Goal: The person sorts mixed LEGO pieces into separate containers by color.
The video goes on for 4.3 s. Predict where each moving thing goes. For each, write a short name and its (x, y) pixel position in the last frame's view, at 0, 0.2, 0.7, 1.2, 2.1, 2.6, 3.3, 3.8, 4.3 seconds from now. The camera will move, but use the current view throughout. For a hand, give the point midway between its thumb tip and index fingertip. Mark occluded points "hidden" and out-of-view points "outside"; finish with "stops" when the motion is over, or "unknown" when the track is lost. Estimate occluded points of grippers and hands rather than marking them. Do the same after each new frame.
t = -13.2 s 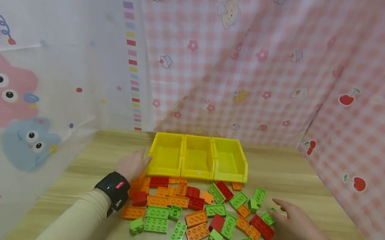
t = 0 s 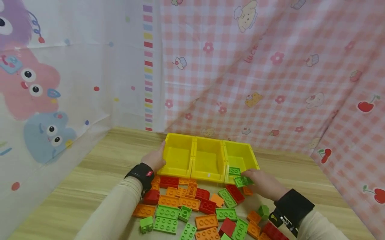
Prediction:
green flat LEGO plate: (243, 181) (239, 172) (234, 164) (232, 163) (231, 165) stops
right hand: (241, 180) (237, 171) (234, 163) (233, 161) (230, 163) (228, 163) (230, 175) (235, 198) (236, 227)

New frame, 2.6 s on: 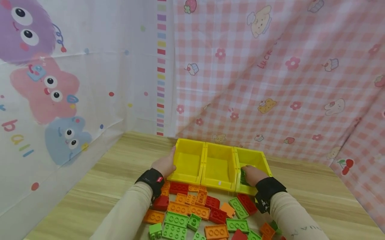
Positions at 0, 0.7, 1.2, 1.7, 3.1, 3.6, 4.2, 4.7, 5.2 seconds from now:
green flat LEGO plate: (253, 236) (253, 236) (253, 236) (253, 236) outside (262, 230) (258, 194) (248, 174) (244, 166)
right hand: (240, 171) (242, 183) (247, 209) (248, 239) (251, 238) (256, 225) (253, 193) (247, 172) (242, 165)

